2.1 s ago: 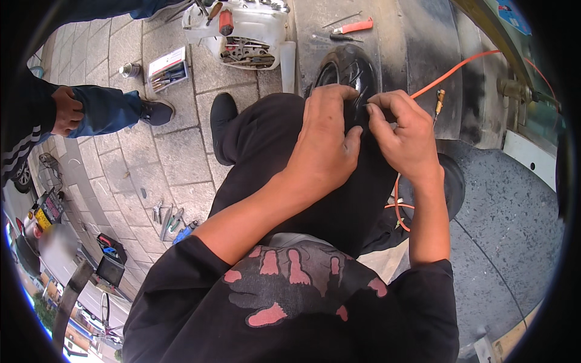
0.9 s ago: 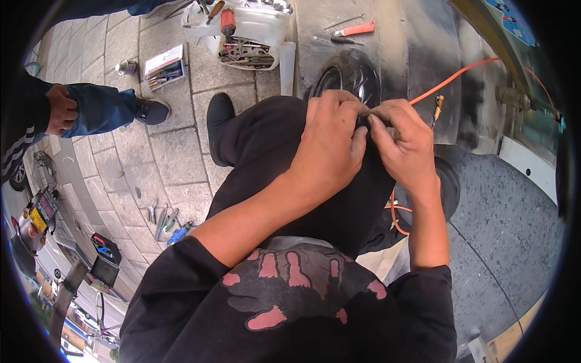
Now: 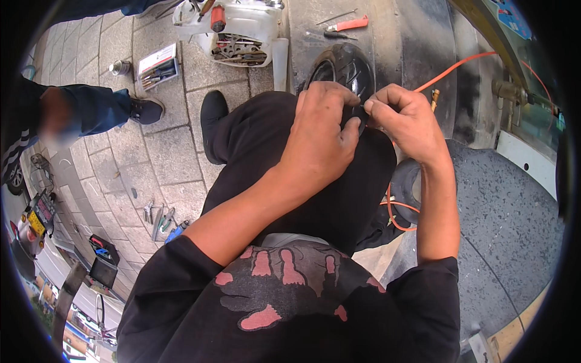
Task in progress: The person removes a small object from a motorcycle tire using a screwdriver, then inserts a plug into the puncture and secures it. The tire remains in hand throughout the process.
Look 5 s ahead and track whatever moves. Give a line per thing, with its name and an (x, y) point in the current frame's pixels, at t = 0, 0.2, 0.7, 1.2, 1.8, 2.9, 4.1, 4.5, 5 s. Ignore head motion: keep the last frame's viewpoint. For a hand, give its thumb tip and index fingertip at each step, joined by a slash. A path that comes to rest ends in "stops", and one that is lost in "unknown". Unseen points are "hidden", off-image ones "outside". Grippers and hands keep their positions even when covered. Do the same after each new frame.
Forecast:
yellow-handled screwdriver: hidden hidden hidden hidden hidden (435, 131) (420, 126) stops
left hand: (351, 121)/(351, 99) (351, 121)/(351, 99) (357, 117)/(351, 101) (354, 111)/(350, 98) (351, 111)/(345, 101) (352, 110)/(348, 98) (359, 112)/(356, 98) (362, 114)/(357, 102) (368, 115)/(367, 105)
right hand: (367, 104)/(374, 114) (367, 103)/(374, 114) (363, 100)/(368, 105) (361, 99)/(366, 97) (345, 104)/(360, 107) (454, 153)/(458, 130) (444, 151)/(446, 127) (443, 149)/(450, 132) (438, 134)/(448, 130)

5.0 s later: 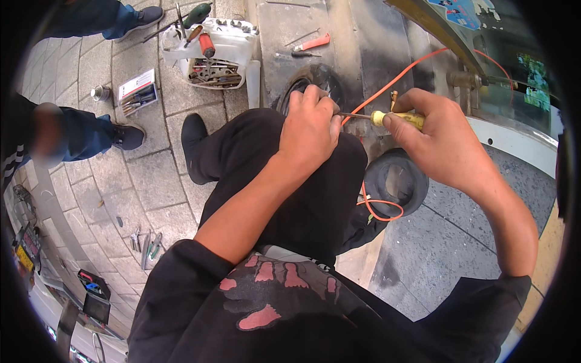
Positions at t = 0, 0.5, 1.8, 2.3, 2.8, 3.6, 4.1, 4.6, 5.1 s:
yellow-handled screwdriver: (381, 118) (379, 116) (380, 120) (374, 106) (382, 120) (385, 127) (376, 118) (383, 121) (381, 121)
right hand: (396, 123)/(405, 119) (402, 135)/(396, 119) (404, 138)/(391, 118) (396, 118)/(389, 106) (396, 132)/(392, 117) (392, 130)/(396, 127) (405, 135)/(398, 121) (393, 125)/(399, 127) (412, 134)/(405, 118)

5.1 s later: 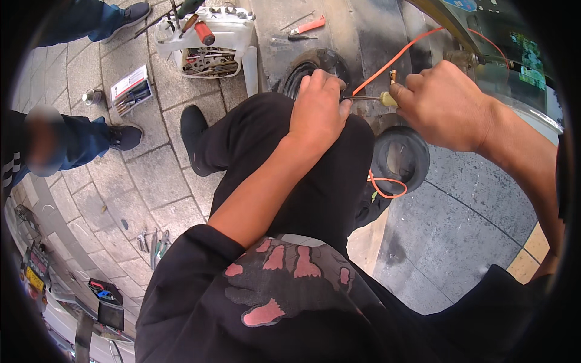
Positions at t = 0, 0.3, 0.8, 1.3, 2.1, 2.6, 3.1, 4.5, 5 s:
left hand: (346, 103)/(340, 85) (348, 102)/(344, 90) (347, 103)/(342, 88) (349, 107)/(348, 95) (351, 106)/(347, 94) (348, 103)/(343, 88) (347, 105)/(341, 86) (351, 106)/(347, 90) (352, 109)/(348, 92)
right hand: (418, 110)/(410, 96) (395, 93)/(407, 110) (418, 115)/(399, 92) (394, 97)/(405, 111) (398, 104)/(410, 111) (417, 109)/(415, 88) (417, 120)/(410, 103) (401, 112)/(406, 100) (401, 97)/(414, 116)

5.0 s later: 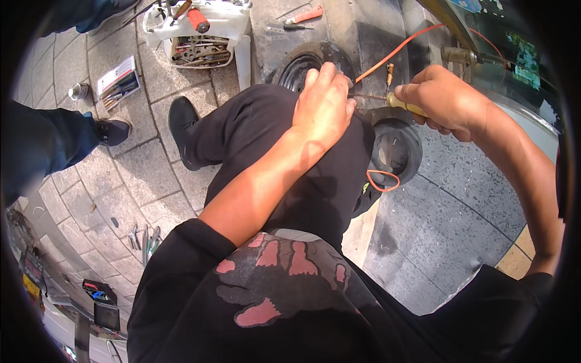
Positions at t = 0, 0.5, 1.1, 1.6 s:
right hand: (403, 94)/(415, 114) (415, 101)/(412, 85) (415, 102)/(422, 98) (417, 104)/(424, 100)

